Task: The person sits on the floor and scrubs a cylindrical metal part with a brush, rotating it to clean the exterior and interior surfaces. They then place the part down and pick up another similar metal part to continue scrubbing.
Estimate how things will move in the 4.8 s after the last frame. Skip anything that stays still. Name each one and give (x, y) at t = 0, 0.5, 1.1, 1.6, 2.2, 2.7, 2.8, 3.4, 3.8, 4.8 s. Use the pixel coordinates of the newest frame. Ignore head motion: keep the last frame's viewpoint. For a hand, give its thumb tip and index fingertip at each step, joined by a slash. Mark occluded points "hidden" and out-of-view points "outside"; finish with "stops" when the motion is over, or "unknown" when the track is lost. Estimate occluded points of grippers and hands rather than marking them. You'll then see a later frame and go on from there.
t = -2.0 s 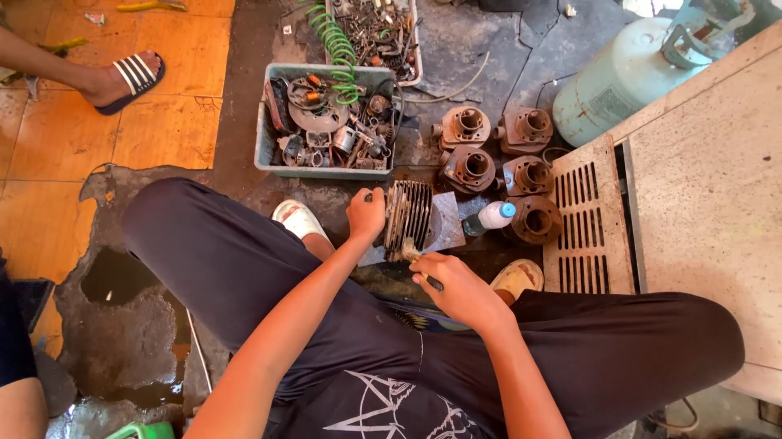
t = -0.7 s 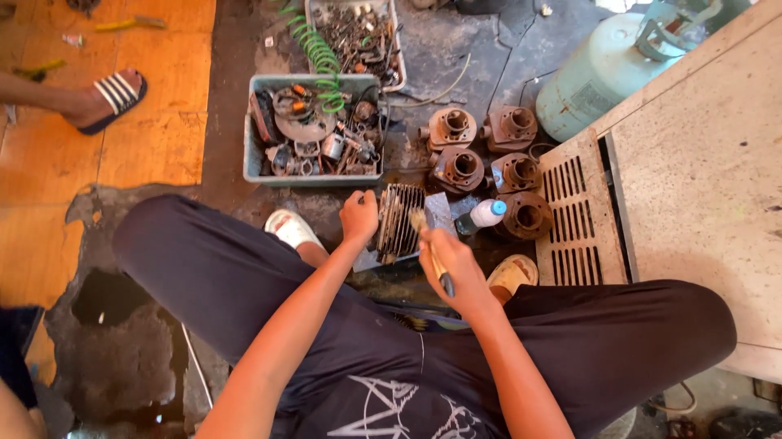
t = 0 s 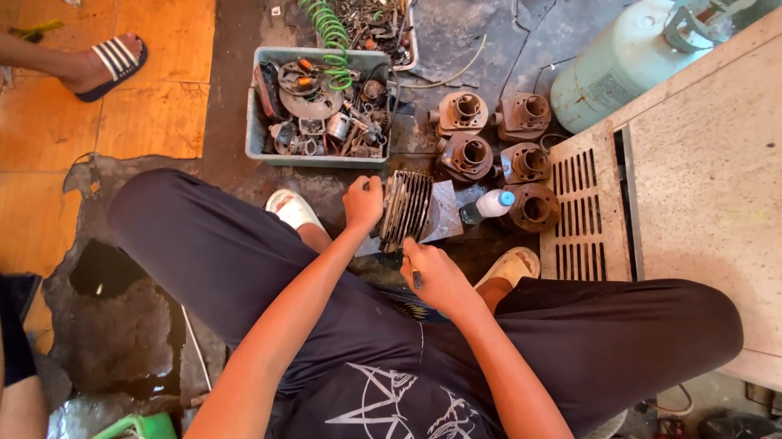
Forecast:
yellow brush with black handle tip: (413, 265) (405, 273) (413, 252) (408, 267) (445, 217) (448, 183) (445, 165) (443, 171) (453, 199) (453, 198)
right hand: (407, 256)/(404, 250) (394, 264)/(393, 267) (403, 241)/(404, 242) (398, 258)/(395, 260) (433, 209)/(428, 216) (435, 186)/(431, 193) (436, 162)/(432, 172) (433, 169)/(428, 179) (447, 197)/(440, 194) (445, 178)/(449, 202)

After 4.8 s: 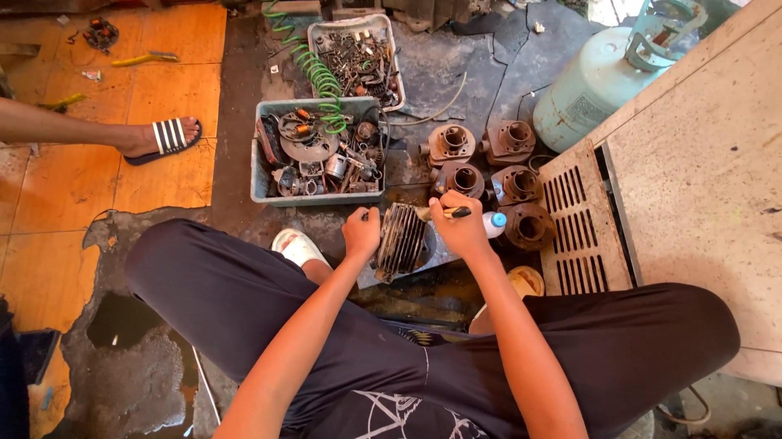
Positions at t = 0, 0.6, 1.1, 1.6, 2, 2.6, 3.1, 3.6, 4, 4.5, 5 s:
yellow brush with black handle tip: (444, 213) (414, 264) (415, 257) (418, 256) (399, 280) (447, 223) (462, 221) (464, 224) (463, 219) (450, 219) (448, 217)
right hand: (434, 196)/(440, 218) (398, 260)/(409, 268) (403, 255)/(414, 267) (403, 247)/(414, 262) (392, 281)/(406, 289) (437, 210)/(439, 226) (463, 206)/(456, 218) (457, 208)/(451, 219) (463, 204)/(457, 216) (435, 208)/(434, 220) (434, 207)/(437, 225)

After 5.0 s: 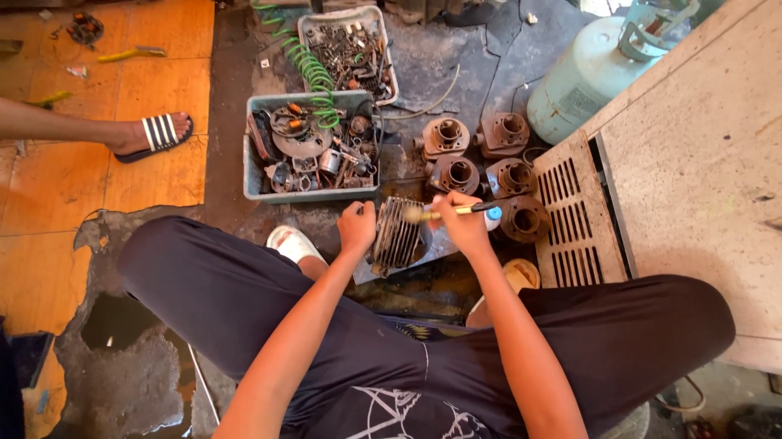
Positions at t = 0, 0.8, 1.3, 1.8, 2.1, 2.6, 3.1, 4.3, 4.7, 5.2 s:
finned metal engine cylinder: (398, 233) (400, 228) (400, 227) (398, 233) (399, 236) (400, 235) (401, 233) (421, 225) (421, 225) (424, 233)
yellow brush with black handle tip: (445, 212) (411, 258) (399, 264) (439, 217) (458, 201) (450, 199) (460, 242) (442, 225) (438, 214) (444, 217)
left hand: (371, 205)/(370, 207) (371, 203)/(367, 204) (373, 203)/(369, 204) (369, 205)/(367, 206) (373, 205)/(368, 206) (372, 206)/(370, 207) (370, 204)/(367, 207) (423, 213)/(390, 221) (408, 201)/(397, 211) (420, 204)/(409, 196)
right hand: (430, 202)/(434, 220) (403, 253)/(409, 266) (394, 260)/(409, 273) (421, 205)/(429, 219) (458, 185)/(455, 201) (444, 186)/(443, 198) (455, 205)/(445, 221) (418, 220)/(437, 244) (412, 213)/(439, 230) (417, 213)/(439, 231)

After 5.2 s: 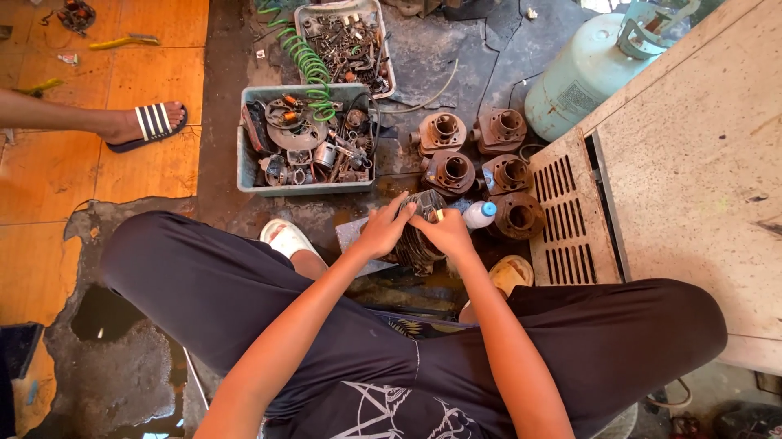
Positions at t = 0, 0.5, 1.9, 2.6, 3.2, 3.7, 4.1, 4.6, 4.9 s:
yellow brush with black handle tip: (439, 216) (475, 201) (476, 208) (461, 213) (457, 216) (456, 216) (457, 216) (476, 199) (447, 246)
left hand: (415, 203)/(403, 194) (434, 243)/(414, 191) (430, 237)/(415, 185) stops
right hand: (411, 212)/(433, 230) (471, 174)/(462, 191) (473, 200)/(463, 204) (457, 203)/(452, 214) (448, 212)/(447, 224) (446, 211)/(442, 221) (453, 210)/(452, 221) (473, 189)/(467, 197) (443, 238)/(446, 244)

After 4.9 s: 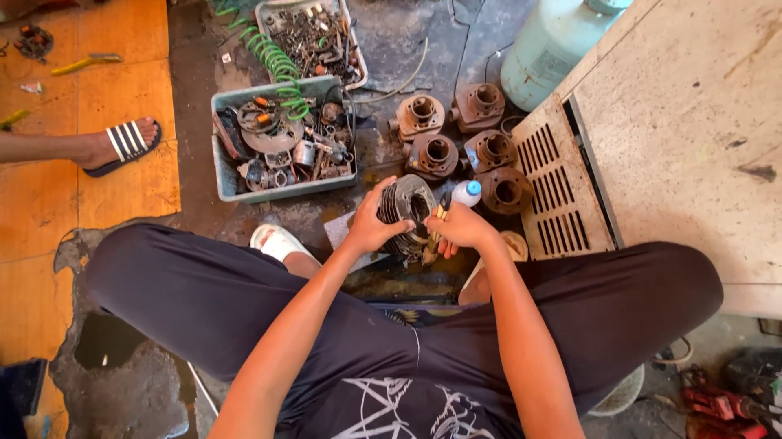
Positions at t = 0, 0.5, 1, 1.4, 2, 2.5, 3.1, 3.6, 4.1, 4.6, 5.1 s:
yellow brush with black handle tip: (435, 232) (442, 205) (460, 201) (450, 197) (447, 197) (453, 187) (459, 197) (454, 198) (446, 218) (448, 187) (443, 191)
left hand: (414, 221)/(395, 175) (415, 222)/(395, 175) (413, 222)/(394, 174) (413, 224)/(394, 177) (416, 232)/(390, 177) (416, 236)/(389, 178) (414, 237)/(386, 180) (415, 237)/(386, 181) (415, 237)/(387, 181) (403, 210)/(384, 180) (398, 208)/(385, 182)
right hand: (430, 224)/(434, 230) (435, 196)/(431, 208) (460, 193)/(458, 203) (445, 188)/(442, 198) (442, 186)/(433, 197) (451, 178)/(445, 184) (459, 190)/(453, 200) (449, 192)/(446, 205) (438, 213)/(436, 224) (447, 176)/(433, 180) (443, 179)/(431, 183)

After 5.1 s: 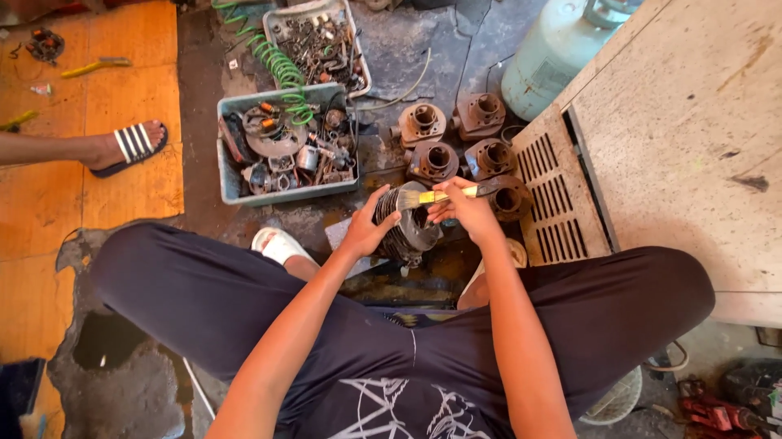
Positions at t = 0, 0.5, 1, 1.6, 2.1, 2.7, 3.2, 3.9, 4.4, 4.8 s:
yellow brush with black handle tip: (445, 195) (450, 190) (453, 188) (467, 194) (456, 189) (452, 211) (451, 194) (437, 198) (453, 193) (450, 197)
left hand: (400, 211)/(388, 185) (388, 202)/(389, 184) (391, 203)/(390, 186) (407, 218)/(383, 183) (407, 219)/(384, 186) (408, 220)/(384, 187) (411, 218)/(388, 185) (403, 214)/(391, 188) (397, 208)/(393, 186) (395, 210)/(390, 190)
right hand: (445, 183)/(433, 187) (441, 179)/(430, 184) (447, 178)/(435, 183) (461, 186)/(456, 194) (450, 182)/(442, 188) (449, 211)/(451, 224) (442, 189)/(437, 192) (434, 186)/(420, 191) (450, 183)/(439, 187) (445, 185)/(434, 192)

